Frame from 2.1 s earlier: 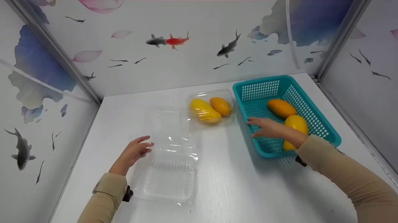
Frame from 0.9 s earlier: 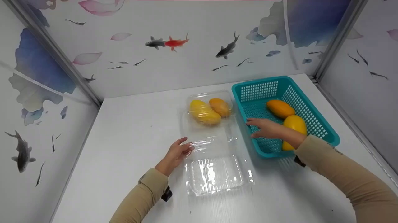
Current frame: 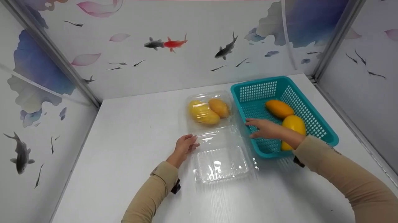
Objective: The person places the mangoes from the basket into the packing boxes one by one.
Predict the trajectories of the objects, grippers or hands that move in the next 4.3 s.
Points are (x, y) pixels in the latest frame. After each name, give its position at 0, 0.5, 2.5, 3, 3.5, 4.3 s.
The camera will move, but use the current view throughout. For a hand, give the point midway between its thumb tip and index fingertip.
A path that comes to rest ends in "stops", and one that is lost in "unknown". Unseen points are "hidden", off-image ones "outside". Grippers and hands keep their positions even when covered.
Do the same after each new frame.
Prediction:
large yellow mango: (294, 131) (294, 131) hidden hidden (282, 132) (271, 120)

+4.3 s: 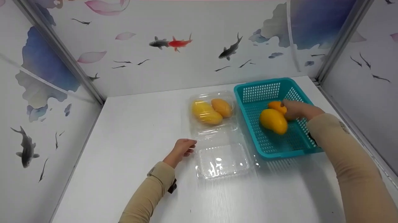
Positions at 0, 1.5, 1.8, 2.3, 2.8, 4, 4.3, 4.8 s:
large yellow mango: (274, 121) hidden (268, 135) (271, 122) (271, 108) (228, 117) (219, 131) (212, 147)

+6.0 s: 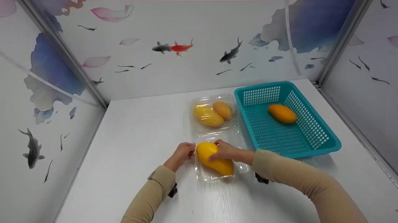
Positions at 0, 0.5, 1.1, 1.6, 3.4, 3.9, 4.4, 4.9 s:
small orange mango: (282, 113) (282, 113) (282, 113) (282, 113) (280, 118) (278, 121) (274, 116) (269, 109)
right hand: (213, 153) (214, 153) (216, 154) (219, 132) (278, 116) (276, 120) unknown

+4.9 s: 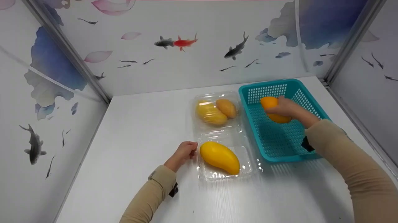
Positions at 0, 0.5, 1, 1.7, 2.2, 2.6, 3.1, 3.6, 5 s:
small orange mango: (275, 110) (255, 118) (235, 136) (235, 149) (235, 149) (235, 150) (234, 153) (235, 155) (229, 158)
left hand: (201, 145) (201, 144) (201, 145) (201, 144) (201, 145) (201, 144) (201, 145) (199, 145) (192, 138)
right hand: (272, 108) (254, 117) (233, 135) (234, 147) (235, 147) (235, 148) (235, 149) (236, 143) (245, 135)

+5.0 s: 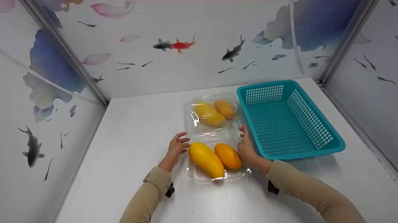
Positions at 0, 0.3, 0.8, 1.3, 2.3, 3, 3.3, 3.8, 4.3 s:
clear plastic clamshell box: (216, 149) (216, 149) (216, 152) (216, 157) (217, 158) (217, 159) (217, 159) (217, 160) (217, 154)
left hand: (191, 138) (191, 139) (192, 140) (190, 141) (190, 147) (190, 153) (190, 160) (193, 175) (195, 170)
right hand: (244, 135) (243, 134) (242, 133) (244, 137) (246, 145) (247, 150) (248, 157) (248, 173) (248, 166)

